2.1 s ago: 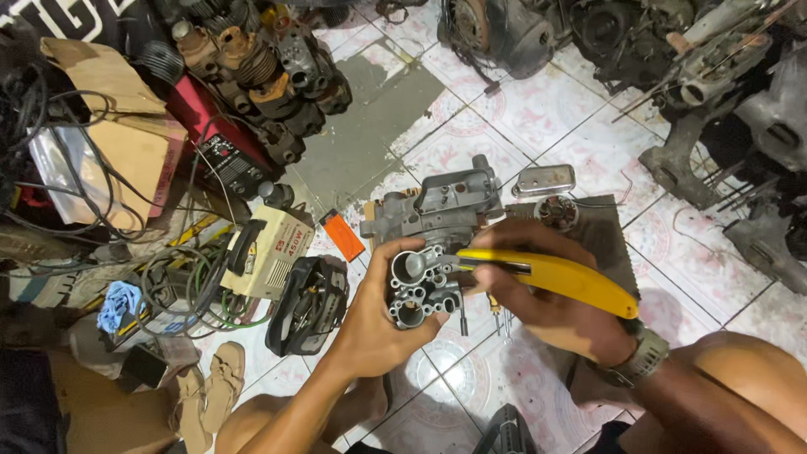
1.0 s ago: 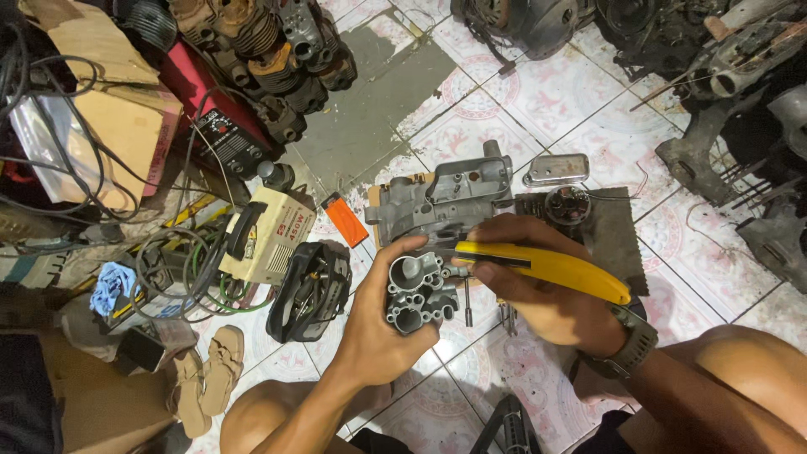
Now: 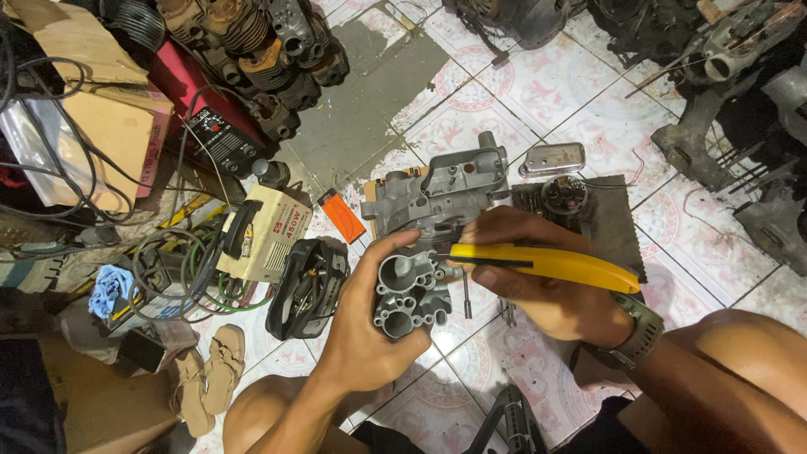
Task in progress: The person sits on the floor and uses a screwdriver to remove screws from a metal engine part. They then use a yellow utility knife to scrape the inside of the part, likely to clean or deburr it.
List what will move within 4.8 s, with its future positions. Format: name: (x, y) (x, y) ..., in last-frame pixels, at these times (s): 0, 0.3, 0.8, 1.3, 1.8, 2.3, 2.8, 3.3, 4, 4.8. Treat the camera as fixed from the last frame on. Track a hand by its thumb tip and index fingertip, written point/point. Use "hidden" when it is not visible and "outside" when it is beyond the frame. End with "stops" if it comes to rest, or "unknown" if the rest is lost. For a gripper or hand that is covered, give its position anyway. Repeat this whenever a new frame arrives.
yellow utility knife: (546, 262) (551, 267) (550, 270) (552, 277) (552, 276) (553, 278) (552, 279) (552, 278) (549, 303) (546, 340)
right hand: (480, 274)/(477, 242) (481, 285)/(480, 246) (481, 286)/(476, 246) (480, 292)/(477, 253) (481, 291)/(478, 252) (482, 292)/(475, 259) (481, 295)/(469, 260) (478, 287)/(472, 254) (470, 297)/(467, 268) (477, 316)/(486, 284)

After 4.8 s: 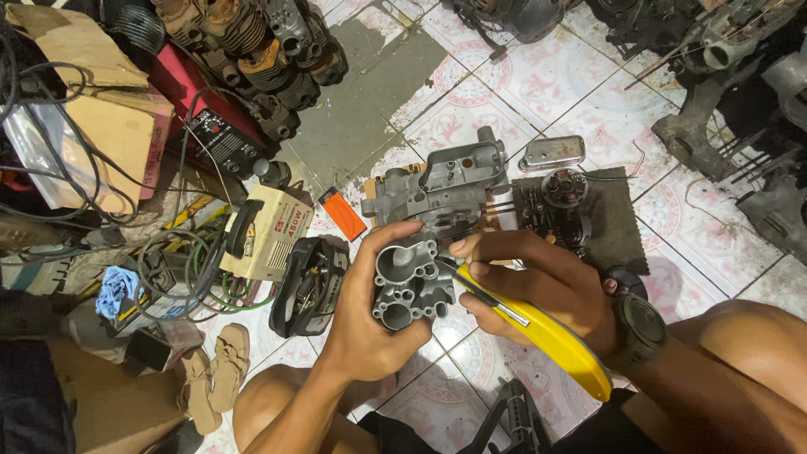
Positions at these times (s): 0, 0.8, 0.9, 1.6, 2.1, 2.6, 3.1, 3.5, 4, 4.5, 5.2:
yellow utility knife: (536, 325) (524, 333) (528, 334) (526, 336) (527, 334) (525, 334) (525, 334) (526, 332) (529, 331) (528, 331) (520, 341)
right hand: (470, 305)/(475, 271) (456, 311)/(467, 282) (462, 305)/(472, 278) (456, 312)/(464, 279) (459, 310)/(461, 277) (454, 314)/(459, 286) (452, 315)/(456, 284) (456, 311)/(459, 284) (463, 318)/(457, 288) (459, 323)/(454, 288) (447, 325)/(456, 299)

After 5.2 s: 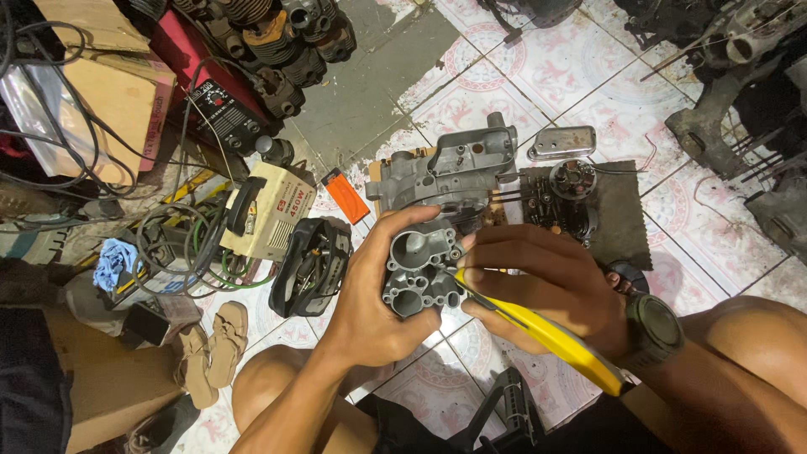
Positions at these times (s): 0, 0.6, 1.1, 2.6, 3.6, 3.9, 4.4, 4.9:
yellow utility knife: (540, 328) (544, 332) (537, 334) (558, 303) (561, 304) (559, 307) stops
right hand: (463, 309)/(475, 283) (475, 308)/(476, 279) (463, 310)/(472, 284) (476, 299)/(470, 268) (475, 300)/(471, 267) (477, 300)/(469, 267) (479, 303)/(476, 271) (478, 307)/(476, 271)

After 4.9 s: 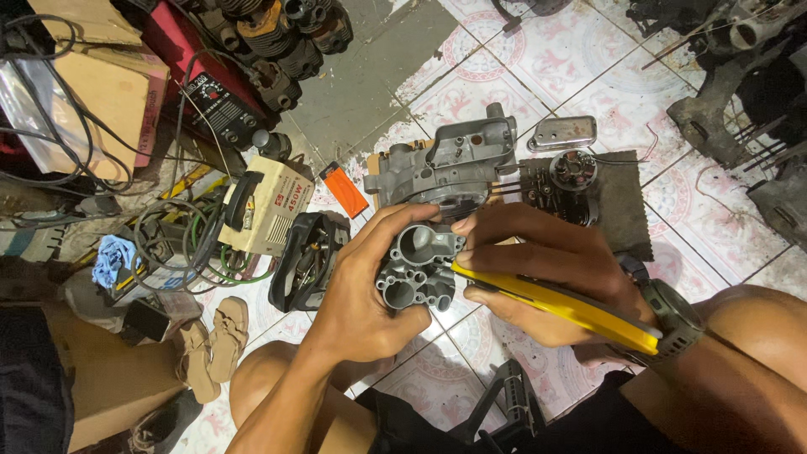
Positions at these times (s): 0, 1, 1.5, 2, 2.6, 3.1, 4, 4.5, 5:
gray metal carburetor body: (419, 265) (417, 265) (418, 265) (421, 268) (427, 264) (428, 260) (417, 235) (403, 250) (405, 251)
yellow utility knife: (555, 303) (552, 308) (551, 313) (576, 315) (558, 325) (578, 298) (563, 315) (530, 340) (524, 341)
left hand: (415, 306)/(434, 210) (414, 305)/(432, 212) (414, 304)/(432, 211) (420, 305)/(432, 213) (433, 299)/(427, 210) (441, 293)/(422, 185) (377, 233)/(400, 190) (360, 236)/(391, 204) (368, 238)/(389, 208)
right hand: (473, 300)/(471, 263) (472, 295)/(469, 263) (469, 299)/(470, 267) (480, 289)/(478, 258) (474, 299)/(480, 266) (482, 278)/(495, 239) (479, 286)/(478, 251) (452, 304)/(462, 278) (446, 301)/(458, 277)

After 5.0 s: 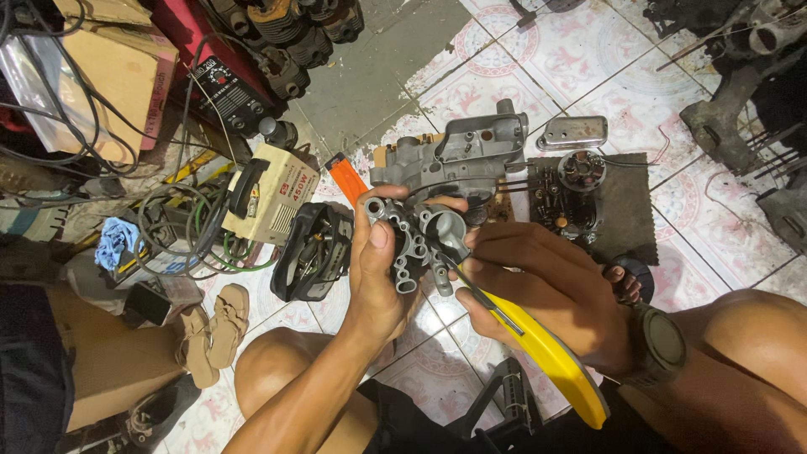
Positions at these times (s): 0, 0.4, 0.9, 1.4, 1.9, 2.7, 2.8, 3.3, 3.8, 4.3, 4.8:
gray metal carburetor body: (419, 245) (418, 245) (418, 247) (420, 248) (420, 248) (425, 252) (427, 252) (432, 256) stops
yellow utility knife: (537, 340) (538, 343) (537, 344) (538, 345) (542, 346) (573, 318) (575, 310) (580, 290) (578, 286) (578, 280) (579, 279)
left hand: (384, 230)/(404, 200) (387, 231)/(406, 199) (389, 231)/(406, 203) (387, 232)/(408, 205) (391, 230)/(408, 205) (385, 211)/(441, 206) (389, 212)/(444, 207) (404, 209)/(467, 212) stops
right hand: (458, 296)/(472, 273) (462, 292)/(472, 273) (456, 294)/(466, 275) (457, 294)/(471, 277) (457, 297)/(468, 278) (475, 293)/(481, 266) (475, 294)/(478, 261) (481, 294)/(476, 248) (481, 283)/(476, 252) (481, 277)/(477, 239) (483, 283)/(478, 245)

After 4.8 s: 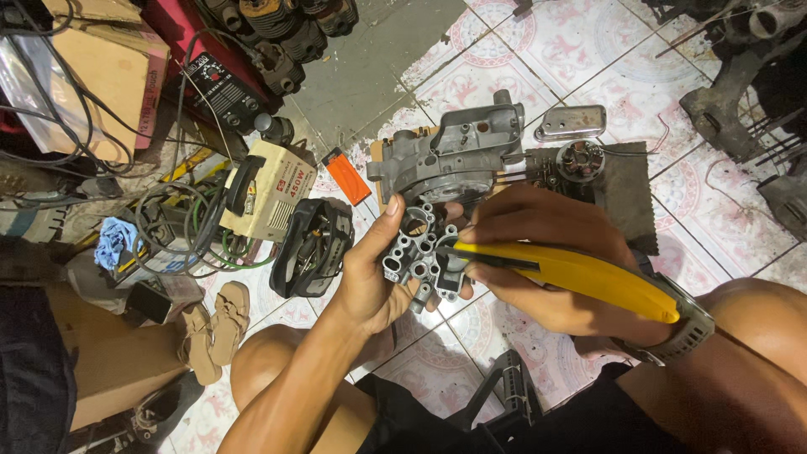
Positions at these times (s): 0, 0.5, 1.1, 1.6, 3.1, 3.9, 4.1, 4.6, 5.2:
yellow utility knife: (567, 270) (566, 270) (567, 278) (569, 284) (562, 305) stops
left hand: (396, 202)/(462, 210) (396, 201)/(462, 210) (399, 206)/(463, 209) (399, 206)/(461, 207) (397, 207)/(459, 200) (397, 208)/(458, 200) (396, 208)/(455, 201) (395, 210)/(448, 200) (392, 216)/(435, 198)
right hand: (472, 276)/(466, 237) (471, 270)/(463, 237) (471, 284)/(465, 246) (470, 292)/(463, 254) (468, 286)/(468, 259) (471, 292)/(465, 261) (468, 294)/(465, 268) (467, 286)/(466, 256) (470, 268)/(472, 242)

